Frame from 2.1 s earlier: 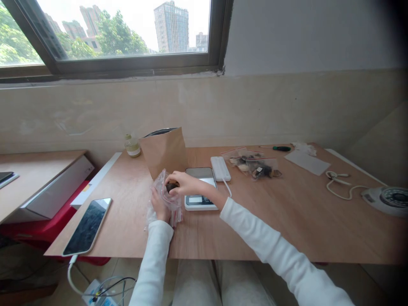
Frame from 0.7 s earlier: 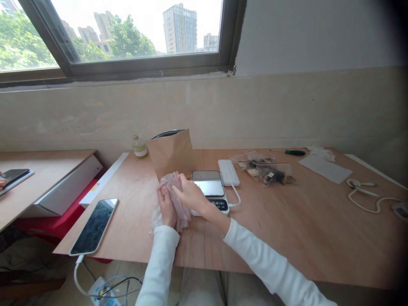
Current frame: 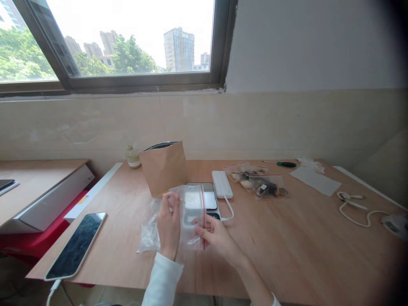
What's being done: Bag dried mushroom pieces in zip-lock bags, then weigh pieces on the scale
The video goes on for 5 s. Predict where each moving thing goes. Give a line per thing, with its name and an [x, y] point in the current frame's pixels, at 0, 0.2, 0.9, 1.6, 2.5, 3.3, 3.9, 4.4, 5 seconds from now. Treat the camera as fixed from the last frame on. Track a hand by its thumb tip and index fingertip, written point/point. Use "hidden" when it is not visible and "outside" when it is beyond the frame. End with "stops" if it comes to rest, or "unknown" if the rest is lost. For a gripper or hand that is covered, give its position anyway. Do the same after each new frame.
clear zip-lock bag with red seal: [188, 217] [171, 218] [164, 220] [164, 227] [164, 227] [164, 227] [164, 227] [164, 227] hidden
clear zip-lock bag with red seal: [267, 186] [267, 186] [279, 189] [257, 248] [207, 231] [212, 235] [230, 242] [208, 228] [161, 195]
left hand: [177, 198]/[176, 200] [162, 199]/[160, 200] [167, 218]/[165, 206] [239, 245]/[234, 248] [221, 243]/[222, 248] [228, 247]/[224, 262] [202, 236]/[207, 250] [193, 224]/[196, 214] [161, 199]/[162, 191]
right hand: [194, 228]/[193, 224] [221, 214]/[217, 214] [281, 191]/[282, 191] [275, 228]/[276, 224] [227, 250]/[219, 256] [233, 247]/[228, 251] [259, 231]/[253, 229] [234, 226]/[235, 222] [162, 200]/[160, 194]

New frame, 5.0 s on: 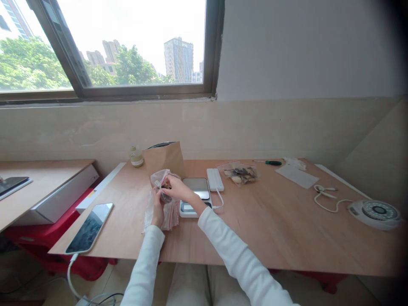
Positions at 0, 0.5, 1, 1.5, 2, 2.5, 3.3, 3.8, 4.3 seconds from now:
dark dried mushroom pieces: hidden [166, 188] [164, 153] [164, 140] [161, 143] hidden hidden hidden hidden
right hand: [163, 190]/[161, 184] [163, 195]/[163, 189] [163, 152]/[164, 145] [164, 139]/[165, 132] [160, 144]/[158, 139] [157, 146]/[158, 148] [161, 157]/[156, 154] [163, 199]/[161, 198] [164, 210]/[163, 204]

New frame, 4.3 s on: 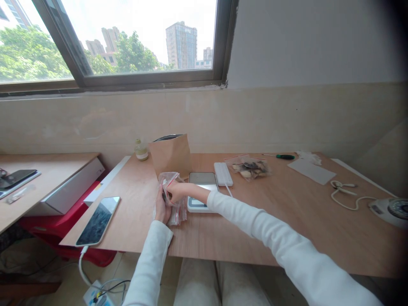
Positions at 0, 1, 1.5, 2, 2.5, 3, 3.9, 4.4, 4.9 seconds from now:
clear zip-lock bag with red seal: [168, 187] [168, 186] [168, 188] [162, 186] [163, 185] [178, 192] [205, 191] [173, 196] [172, 202]
brown dried mushroom pieces: [168, 195] [171, 188] [169, 176] [170, 133] hidden hidden hidden hidden hidden
left hand: [163, 185]/[170, 182] [160, 186]/[168, 181] [158, 185]/[167, 178] [157, 186]/[160, 180] [159, 186]/[161, 181] [170, 186]/[172, 181] [196, 182]/[194, 187] [168, 184]/[161, 188] [172, 200]/[172, 190]
right hand: [171, 204]/[170, 199] [169, 196]/[169, 193] [164, 178]/[164, 177] [167, 135]/[163, 131] [170, 140]/[165, 139] [182, 180]/[187, 175] [208, 197]/[215, 189] [228, 173]/[229, 175] unknown

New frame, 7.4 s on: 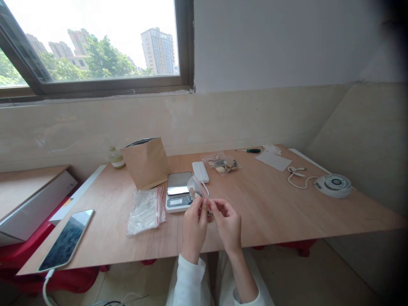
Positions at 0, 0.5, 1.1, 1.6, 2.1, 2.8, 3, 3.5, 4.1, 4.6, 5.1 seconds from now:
clear zip-lock bag with red seal: [198, 193] [205, 192] [151, 187] [146, 196] [144, 196] stops
dark and tan dried mushroom pieces: hidden hidden hidden [146, 201] [146, 198] [141, 168] [144, 136] [141, 141] [138, 144] [141, 142] [139, 146]
left hand: [204, 203]/[204, 214] [172, 197]/[182, 198] [144, 190]/[152, 187] [139, 198]/[148, 190] unknown
right hand: [215, 201]/[214, 202] [223, 185]/[223, 186] [164, 184]/[164, 179] [148, 213]/[138, 194] [145, 207]/[143, 201] [143, 166]/[141, 158] [142, 133]/[147, 127] [140, 142]/[134, 134] [139, 150]/[132, 145] [137, 145]/[135, 139] [138, 151]/[135, 147]

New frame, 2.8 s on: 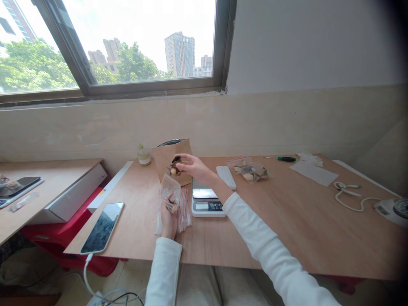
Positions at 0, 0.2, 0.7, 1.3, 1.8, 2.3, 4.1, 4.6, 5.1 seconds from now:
dark and tan dried mushroom pieces: [175, 166] [178, 135] [172, 139] [169, 142] [173, 140] [171, 144] hidden hidden hidden
tan dried mushroom pieces: hidden hidden hidden hidden hidden hidden [177, 189] [170, 129] [169, 140]
right hand: [178, 165]/[175, 156] [178, 132]/[181, 126] [171, 140]/[166, 132] [170, 148]/[163, 143] [170, 143]/[168, 137] [169, 149]/[167, 145] [175, 192]/[179, 191] [168, 134]/[172, 132] [170, 145]/[168, 143]

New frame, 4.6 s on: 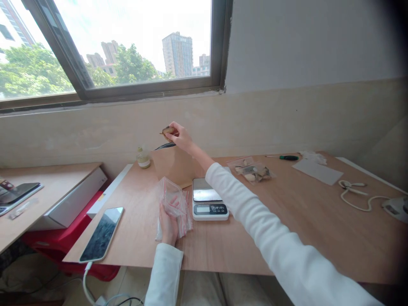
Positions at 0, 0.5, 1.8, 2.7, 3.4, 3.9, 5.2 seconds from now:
clear zip-lock bag with red seal: [173, 197] [172, 198] [187, 185] [175, 215] stops
clear zip-lock bag with red seal: [254, 173] [254, 173] [254, 173] [258, 169] [277, 224] [265, 232] [231, 217]
tan dried mushroom pieces: [168, 132] [168, 143] hidden hidden hidden hidden hidden
left hand: [164, 201]/[168, 193] [164, 202]/[169, 194] [183, 192]/[182, 196] [160, 210]/[152, 205] [216, 213]/[214, 201] [251, 238]/[247, 244] [230, 222]/[228, 232]
right hand: [167, 136]/[170, 135] [169, 147]/[167, 145] [197, 184]/[196, 182] [257, 177]/[257, 175] [305, 210]/[300, 207] [271, 208]/[266, 204] [233, 231]/[230, 232]

